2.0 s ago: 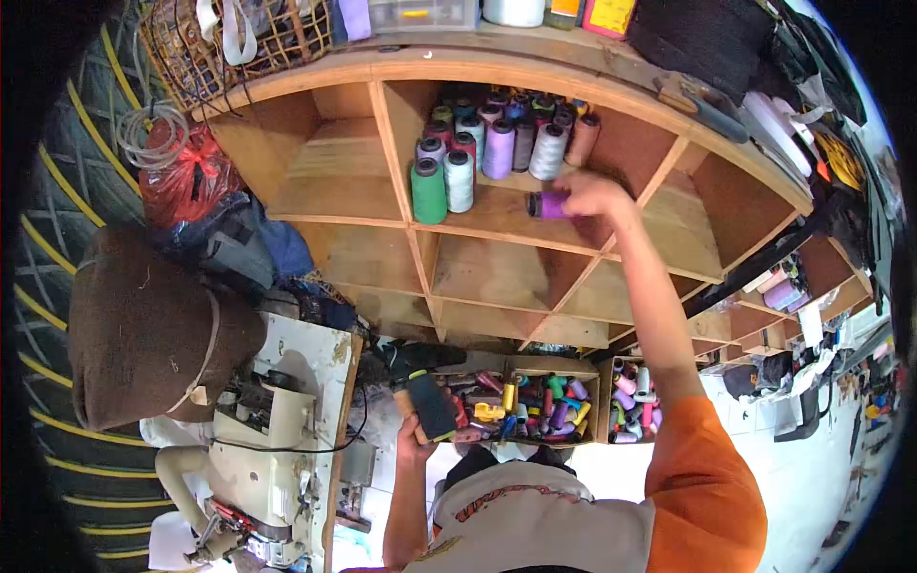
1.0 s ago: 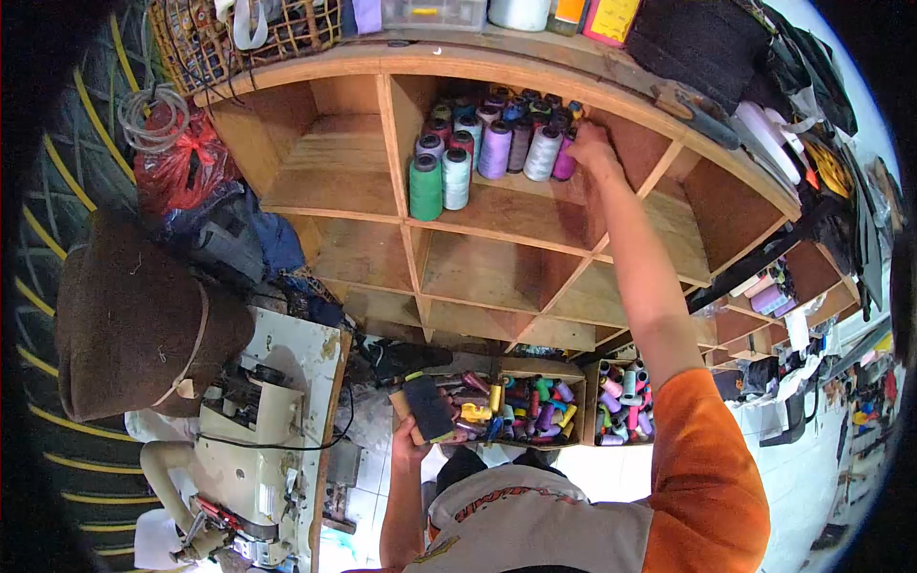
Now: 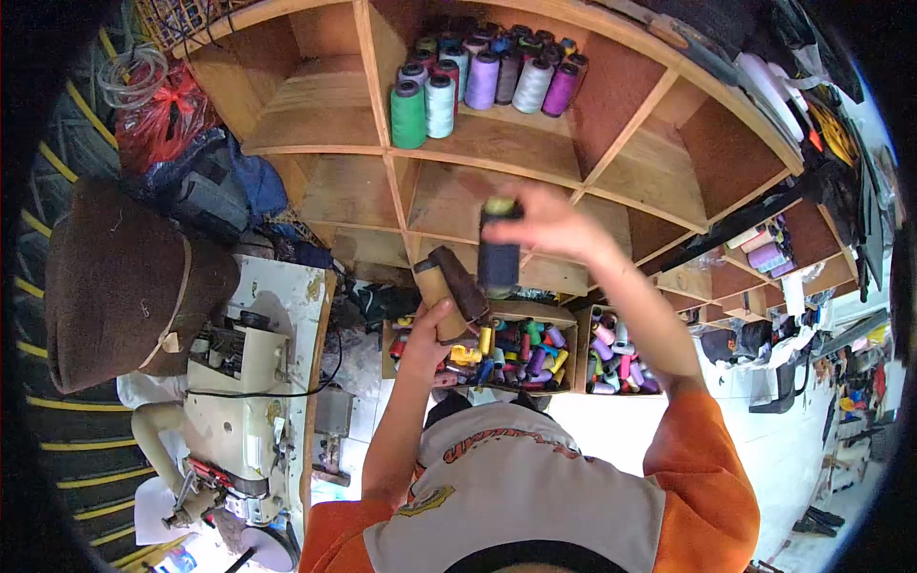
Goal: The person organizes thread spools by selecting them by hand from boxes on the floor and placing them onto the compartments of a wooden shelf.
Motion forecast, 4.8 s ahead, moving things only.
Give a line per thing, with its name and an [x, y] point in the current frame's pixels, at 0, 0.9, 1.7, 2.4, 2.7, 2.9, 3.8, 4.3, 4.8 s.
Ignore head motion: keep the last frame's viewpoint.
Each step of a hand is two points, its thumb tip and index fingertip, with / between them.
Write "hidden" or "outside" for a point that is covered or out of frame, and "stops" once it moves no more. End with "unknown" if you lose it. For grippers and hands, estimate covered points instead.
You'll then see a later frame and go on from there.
black thread spool with yellow core: [499, 246] [568, 114] [578, 103] stops
dark brown thread spool: [460, 284] [445, 308] [525, 174] [546, 107] stops
tan thread spool: [438, 299] [427, 328] [453, 300] [467, 282] [509, 118] [519, 99] stops
left hand: [446, 303]/[455, 280] [438, 331]/[441, 301] [472, 309]/[475, 288] [472, 283]/[477, 265] [523, 139]/[496, 107] [529, 110]/[510, 86] [518, 120]/[499, 101] [539, 358]/[533, 354] [519, 354]/[526, 327]
right hand: [491, 235]/[498, 205] [574, 87]/[571, 86] [532, 158]/[535, 139] [547, 90]/[561, 78] [598, 182]/[601, 160] [611, 275]/[612, 258] [589, 349]/[588, 341] [574, 391]/[577, 391] [536, 351]/[555, 363]

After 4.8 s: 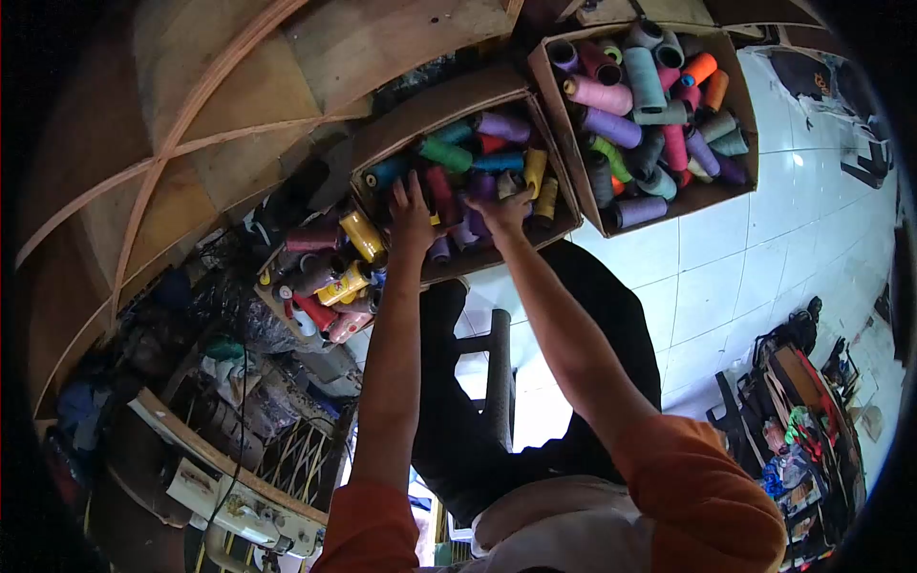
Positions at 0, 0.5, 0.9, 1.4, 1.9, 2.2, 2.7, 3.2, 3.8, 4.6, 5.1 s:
purple thread spool: [481, 192] [490, 197] [522, 261] outside hidden hidden hidden hidden hidden hidden hidden
beige thread spool: hidden [520, 195] [502, 224] [255, 548] [180, 554] [198, 542] [163, 527] hidden hidden hidden hidden
maroon thread spool: hidden [417, 194] [371, 224] hidden hidden hidden [201, 552] hidden [141, 539] hidden hidden
navy thread spool: hidden [390, 177] [359, 226] [322, 403] [217, 509] [226, 502] [204, 486] [119, 458] [164, 473] [136, 476] [122, 490]
left hand: [434, 220]/[413, 168] [417, 212]/[406, 164] [349, 236]/[338, 181] [241, 542]/[244, 475] outside/[141, 543] outside/[160, 529] [167, 564]/[140, 526] unknown
right hand: [466, 194]/[526, 185] [479, 217]/[525, 192] [529, 301]/[557, 201] unknown

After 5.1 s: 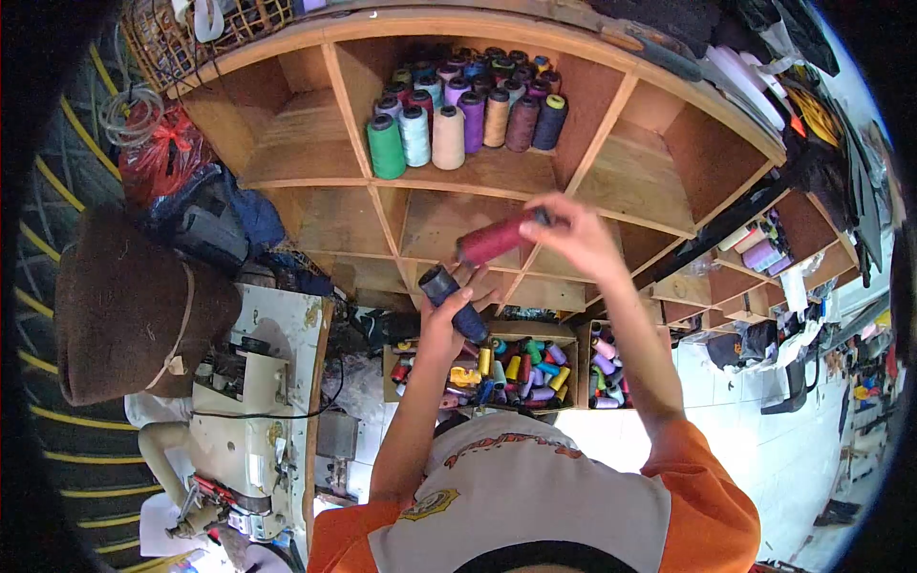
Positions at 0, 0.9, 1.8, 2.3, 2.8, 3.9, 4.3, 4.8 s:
maroon thread spool: [499, 238] [546, 148] stops
navy thread spool: [454, 304] [455, 284] [526, 140] stops
golden orange thread spool: hidden hidden hidden hidden hidden [554, 383] [553, 369] [585, 334]
bright yellow thread spool: hidden hidden hidden hidden [555, 352] [535, 364] [530, 367] [554, 341]
dark red thread spool: hidden hidden hidden hidden [572, 350] [527, 357] [531, 357] [513, 349]
left hand: [466, 289]/[463, 259] [443, 282]/[437, 259] [479, 297]/[459, 271] [479, 312]/[465, 286] [533, 359]/[528, 353] [526, 372]/[515, 352] [530, 371]/[522, 365] [536, 358]/[540, 349]
right hand: [524, 233]/[530, 213] [546, 119]/[548, 112] [526, 124]/[526, 107] [524, 110]/[528, 91] [596, 343]/[594, 327] [545, 386]/[544, 384] [545, 373]/[541, 368] [574, 338]/[570, 330]

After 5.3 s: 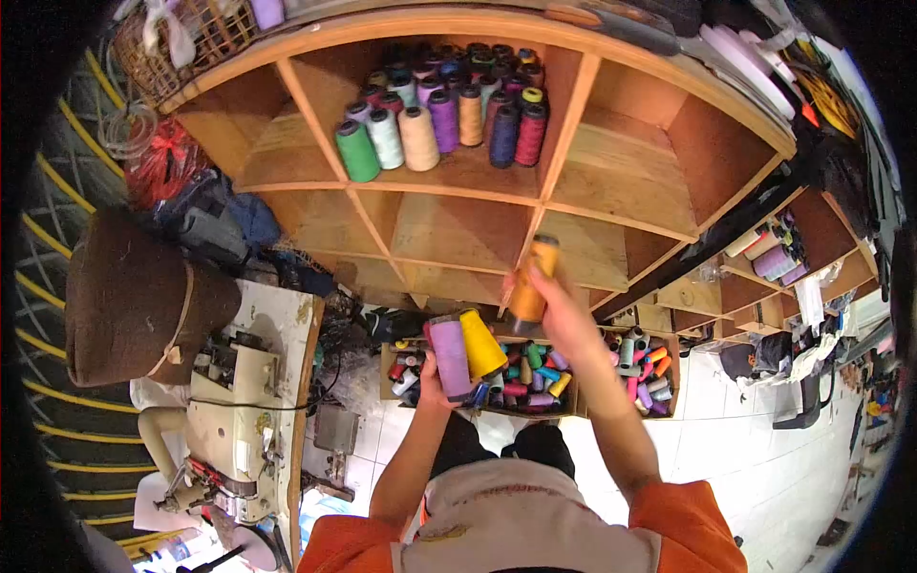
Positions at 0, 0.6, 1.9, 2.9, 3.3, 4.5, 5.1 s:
golden orange thread spool: [533, 282] [462, 125] [475, 129] stops
lavender thread spool: [450, 357] [368, 371] [390, 324] [452, 129] stops
bright yellow thread spool: [480, 344] [391, 355] [410, 299] [408, 329] [413, 325] [523, 159] [522, 158]
dark red thread spool: [430, 332] [333, 355] [361, 326] [368, 352] [373, 350] [431, 257] [473, 154]
left hand: [422, 348]/[466, 326] [334, 378]/[375, 339] [360, 326]/[396, 305] [369, 342]/[384, 325] [375, 341]/[387, 325] [438, 257]/[432, 233] [486, 172]/[465, 141]
right hand: [529, 269]/[521, 262] [461, 131]/[470, 101] [374, 368]/[381, 295] [444, 118]/[443, 93] [446, 132]/[446, 101] [508, 159]/[523, 131] [524, 163]/[538, 134]

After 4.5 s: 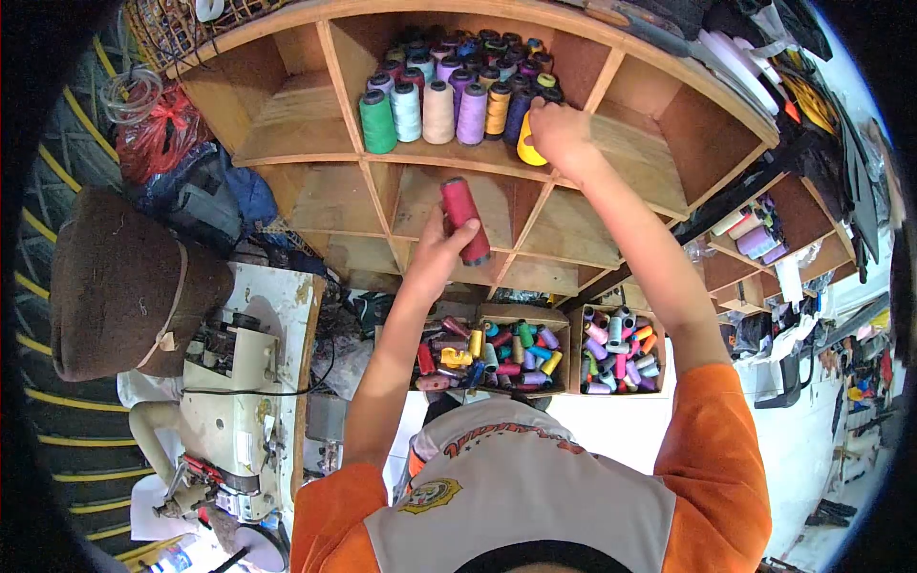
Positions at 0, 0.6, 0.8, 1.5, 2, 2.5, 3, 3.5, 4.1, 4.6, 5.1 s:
dark red thread spool: [464, 221] [496, 129] [507, 128] stops
pale gray-green thread spool: hidden hidden hidden [491, 354] [491, 354] [491, 347] [575, 326] [478, 137] [424, 252] [391, 327] [390, 325]
light purple thread spool: hidden hidden hidden [534, 377] [534, 377] [533, 372] [582, 350] [533, 345] [532, 184] [472, 128] [469, 141]
left hand: [472, 220]/[461, 199] [508, 147]/[487, 118] [513, 142]/[494, 120] [509, 197]/[501, 192] [503, 360]/[494, 353] [498, 359]/[491, 335] [572, 340]/[567, 302] [493, 160]/[446, 110] [442, 269]/[395, 234] [407, 342]/[365, 314] [405, 338]/[364, 311]
right hand: [530, 135]/[543, 111] [557, 136]/[568, 112] [596, 210]/[602, 186] [589, 365]/[588, 361] [546, 380]/[548, 373] [534, 374]/[536, 366] [592, 339]/[589, 335] [532, 344]/[536, 334] [526, 194]/[550, 152] [463, 134]/[480, 96] [467, 144]/[482, 121]

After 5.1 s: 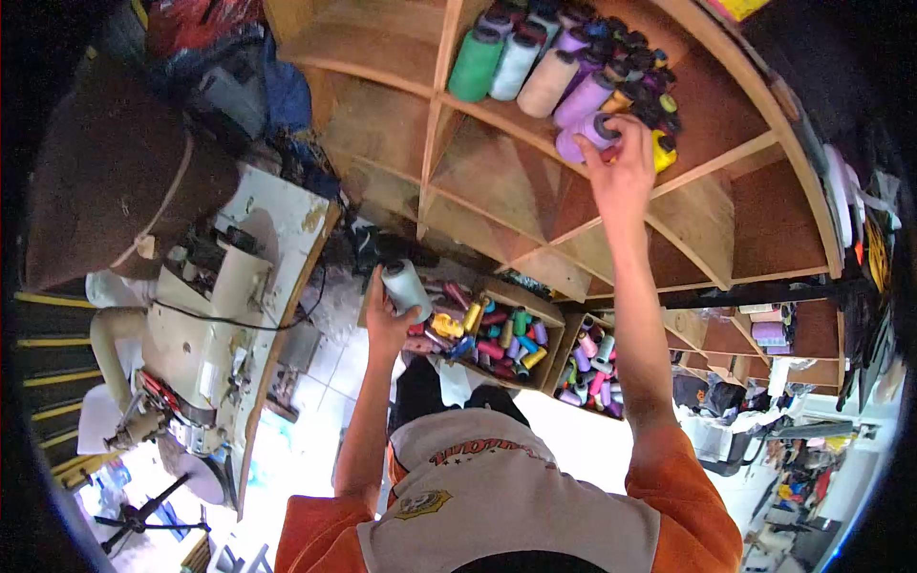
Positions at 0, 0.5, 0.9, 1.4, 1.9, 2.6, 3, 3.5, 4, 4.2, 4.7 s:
pale gray-green thread spool: [405, 291] [455, 254] [450, 284] [427, 275] [436, 254] [547, 129] [561, 137] hidden hidden hidden hidden
light purple thread spool: [586, 138] [535, 168] [580, 140] [575, 146] [533, 145] [533, 145] [533, 145] hidden hidden hidden hidden
bright pink thread spool: [490, 350] [490, 350] [490, 350] [490, 350] [490, 350] [490, 350] [490, 350] [490, 350] [490, 350] [490, 347] [512, 318]
turquoise thread spool: [527, 343] [527, 343] [527, 343] [527, 343] [527, 343] [527, 343] [527, 343] [527, 343] [527, 343] [522, 342] [546, 324]
lilac thread spool: hidden hidden hidden hidden hidden hidden hidden [513, 347] [513, 347] [513, 347] [539, 328]
left hand: [417, 310]/[381, 267] [468, 274]/[438, 236] [458, 301]/[438, 266] [434, 293]/[413, 258] [439, 273]/[417, 235] [460, 295]/[444, 250] [442, 355]/[431, 320] [486, 371]/[488, 354] [494, 351]/[496, 344] [497, 349]/[498, 343] [522, 322]/[509, 314]
right hand: [581, 139]/[611, 124] [543, 165]/[557, 157] [581, 124]/[594, 118] [577, 127]/[590, 118] [478, 200]/[476, 175] [546, 120]/[562, 108] [566, 127]/[582, 116] [514, 316]/[513, 313] [522, 348]/[528, 335] [522, 349]/[529, 336] [541, 328]/[553, 317]

